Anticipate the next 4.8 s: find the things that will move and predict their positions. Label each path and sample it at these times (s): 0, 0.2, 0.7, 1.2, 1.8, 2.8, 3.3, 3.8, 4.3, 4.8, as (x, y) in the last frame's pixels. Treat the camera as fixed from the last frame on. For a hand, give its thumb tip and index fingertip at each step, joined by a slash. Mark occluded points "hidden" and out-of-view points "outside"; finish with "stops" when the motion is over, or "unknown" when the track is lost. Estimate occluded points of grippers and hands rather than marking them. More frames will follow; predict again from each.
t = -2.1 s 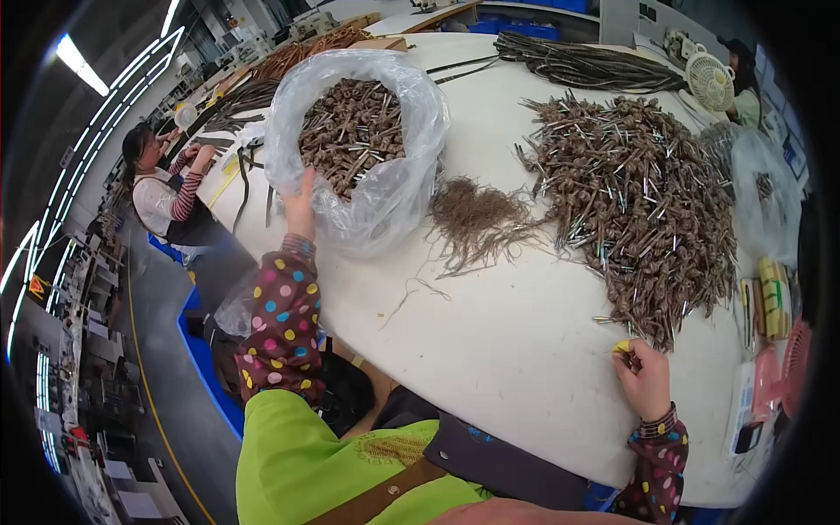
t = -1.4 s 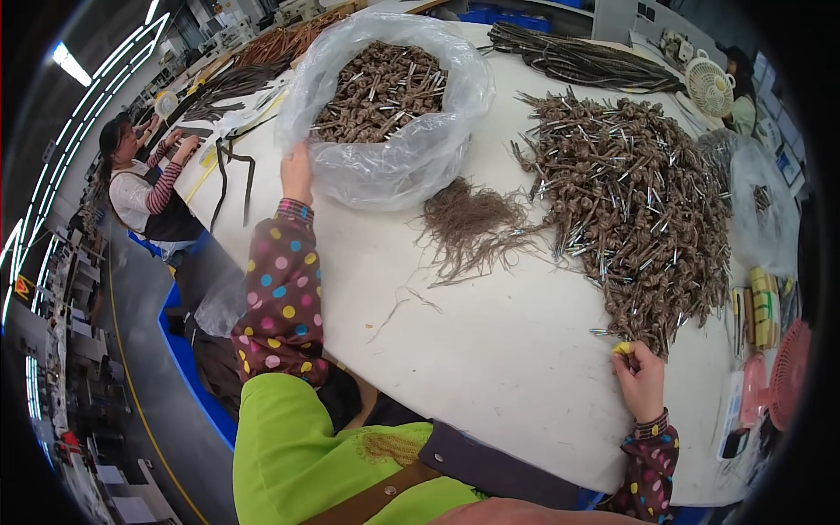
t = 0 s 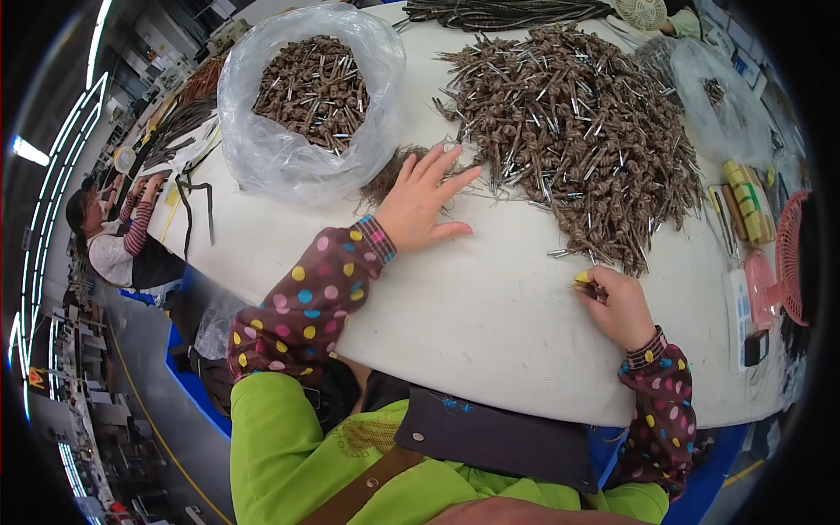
clear plastic bag of knotted cords: (311, 102) (311, 102) (308, 102) (320, 100) (313, 132) (297, 145) (287, 145) (297, 137) (294, 136) (289, 138)
clump of brown thread scraps: (398, 177) (405, 167) (396, 195) stops
left hand: (464, 214)/(475, 170) (428, 186)/(432, 157) (237, 120)/(207, 122) (247, 136)/(229, 132) (216, 189)/(212, 183) (285, 117)/(289, 87) (270, 115)/(258, 87) (322, 113)/(320, 87) (308, 107)/(308, 83) (305, 190)/(299, 174)

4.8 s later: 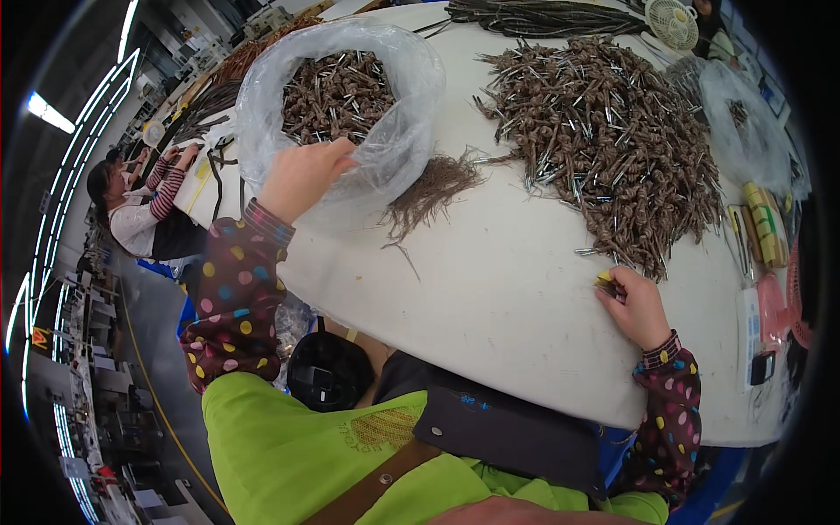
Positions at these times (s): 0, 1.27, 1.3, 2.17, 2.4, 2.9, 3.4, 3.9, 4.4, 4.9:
small thread snips: (614, 290) (614, 289) (614, 289) (648, 265) (667, 263) (623, 250) (619, 255) (609, 263) (600, 260) (586, 256)
knotted brown cord with metal tips: hidden hidden hidden (595, 250) (610, 260) (590, 233) (581, 239) (579, 252) (569, 256) (575, 263)
left hand: (352, 166)/(347, 150) (401, 273)/(417, 242) (403, 290)/(420, 258) (580, 219)/(581, 203) (596, 262)/(604, 246) (572, 225)/(573, 212) (559, 241)/(572, 220) (554, 243)/(569, 234) (555, 241)/(555, 235) (559, 248)/(563, 242)
right hand: (603, 295)/(609, 283) (605, 293)/(614, 277) (605, 293)/(613, 277) (640, 265)/(647, 258) (655, 261)/(665, 256) (605, 251)/(620, 229) (594, 252)/(596, 236) (584, 262)/(587, 251) (587, 261)/(605, 247) (581, 266)/(600, 264)

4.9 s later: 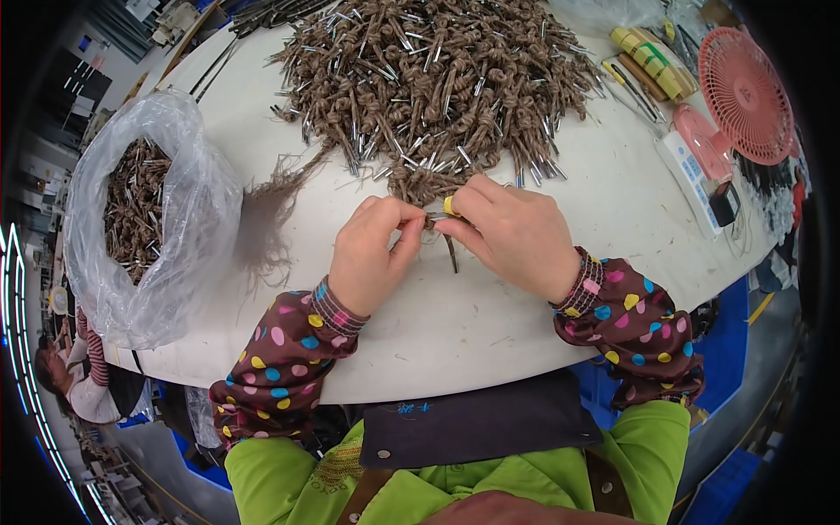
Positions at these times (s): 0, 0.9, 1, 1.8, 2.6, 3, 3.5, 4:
small thread snips: (446, 217) (472, 197) (472, 197) (482, 200) (451, 222) (448, 224) (454, 224) (502, 177)
knotted brown cord with metal tips: (440, 230) (424, 201) (424, 201) (431, 223) (434, 233) (434, 236) (433, 237) (411, 216)
left hand: (414, 223)/(413, 216) (411, 216)/(404, 183) (412, 218)/(406, 183) (404, 215)/(409, 205) (415, 221)/(419, 214) (415, 222)/(419, 215) (414, 224)/(417, 217) (396, 210)/(401, 194)
right hand: (447, 230)/(468, 215) (446, 214)/(446, 204) (446, 213)/(445, 206) (454, 207)/(470, 198) (445, 234)/(463, 217) (443, 236)/(459, 215) (446, 237)/(462, 219) (472, 190)/(474, 184)

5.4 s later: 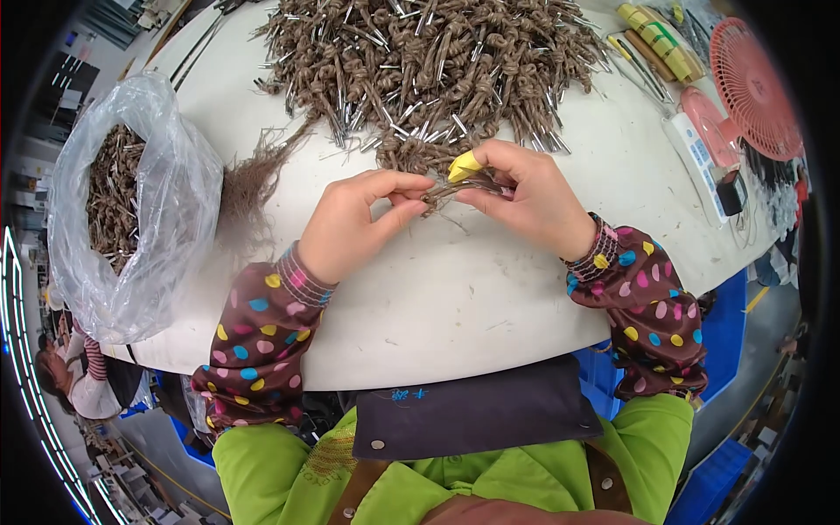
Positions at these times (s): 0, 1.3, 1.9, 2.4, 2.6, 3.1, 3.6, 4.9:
small thread snips: (483, 184) (473, 190) (478, 173) (462, 209) (461, 212) (457, 216) (485, 174) (500, 150)
knotted brown cord with metal tips: (433, 198) (422, 207) (412, 219) (414, 222) (414, 225) (411, 230) (423, 203) (445, 208)
left hand: (420, 212)/(426, 181) (410, 200)/(416, 184) (408, 198)/(414, 204) (414, 197)/(411, 195) (417, 201)/(412, 201) (418, 210)/(413, 209) (420, 208)/(415, 169) (528, 468)/(534, 507)
right hand: (466, 197)/(469, 174) (456, 201)/(467, 179) (459, 195)/(465, 157) (443, 220)/(461, 203) (443, 224)/(462, 211) (438, 229)/(456, 213) (448, 188)/(459, 172) (460, 172)/(464, 148)

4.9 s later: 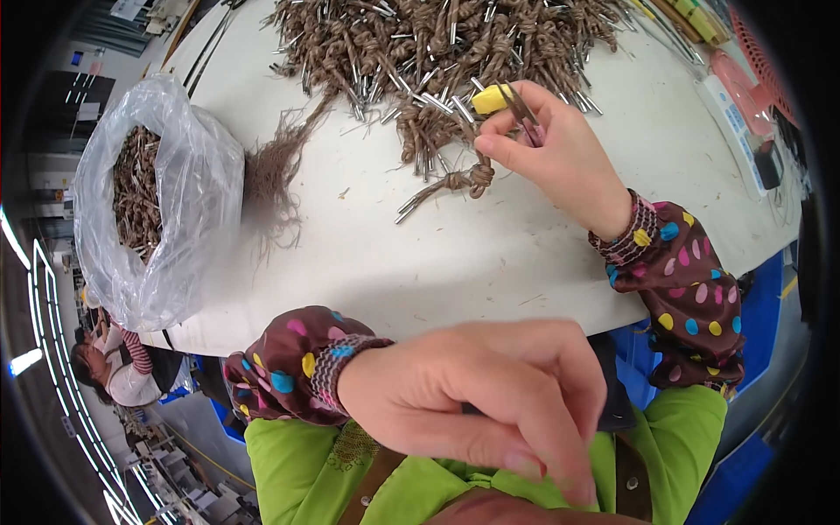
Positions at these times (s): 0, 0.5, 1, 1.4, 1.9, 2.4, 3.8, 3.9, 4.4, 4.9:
small thread snips: (522, 115) (518, 128) (516, 126) (513, 130) (514, 142) (513, 149) (506, 143) (510, 141) (494, 187) (501, 147)
knotted brown cord with metal tips: (470, 180) (468, 185) (469, 183) (478, 176) (479, 184) (471, 190) (467, 198) (481, 201) (487, 265) (487, 265)
left hand: (535, 466)/(540, 508) (506, 480)/(513, 510) (501, 408)/(495, 445) (472, 195)/(461, 145) (456, 177)/(457, 163) (449, 171)/(452, 166) (457, 183)/(456, 178) (446, 171)/(448, 164) (436, 186)/(429, 164) (450, 176)/(452, 143)
right hand: (482, 141)/(485, 116) (480, 154)/(482, 127) (481, 152)/(482, 123) (482, 152)/(484, 112) (481, 159)/(479, 121) (478, 158)/(478, 105) (476, 158)/(478, 133) (475, 156)/(474, 124) (475, 218)/(469, 172) (470, 174)/(456, 160)

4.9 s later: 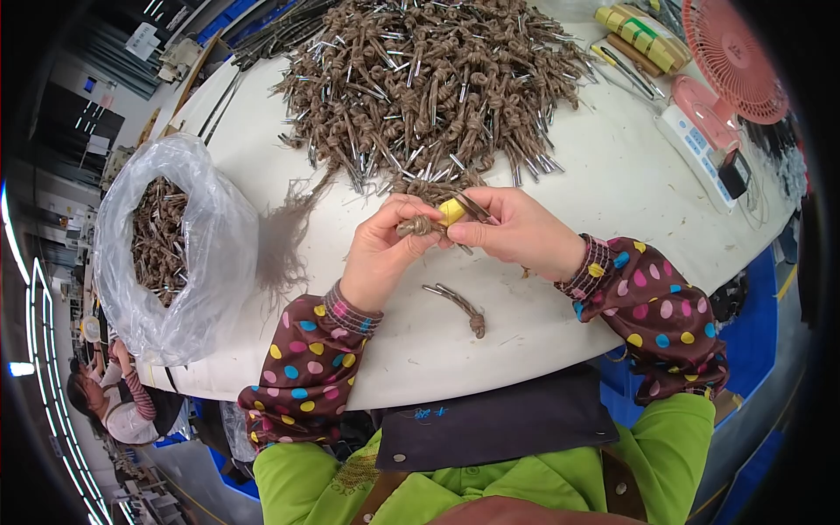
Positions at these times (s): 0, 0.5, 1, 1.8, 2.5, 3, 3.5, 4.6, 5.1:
small thread snips: (475, 210) (491, 198) (482, 197) (450, 219) (472, 213) (484, 205) (482, 207) (481, 200) (481, 209)
knotted brown cord with metal tips: (421, 227) (436, 206) (432, 214) (437, 225) (430, 209) (440, 206) (433, 215) (422, 204) (437, 217)
left hand: (434, 237)/(435, 208) (403, 214)/(412, 197) (402, 212)/(407, 208) (425, 229)/(420, 219) (400, 198)/(412, 204) (408, 217)/(423, 199) (412, 216)/(408, 207) (394, 198)/(391, 200) (438, 250)/(432, 206)
right hand: (449, 234)/(439, 223) (461, 216)/(462, 203) (456, 224)/(452, 218) (457, 231)/(476, 215) (454, 232)/(459, 202) (459, 219)/(464, 217) (458, 221)/(468, 201) (461, 211)/(473, 185) (464, 217)/(473, 199)

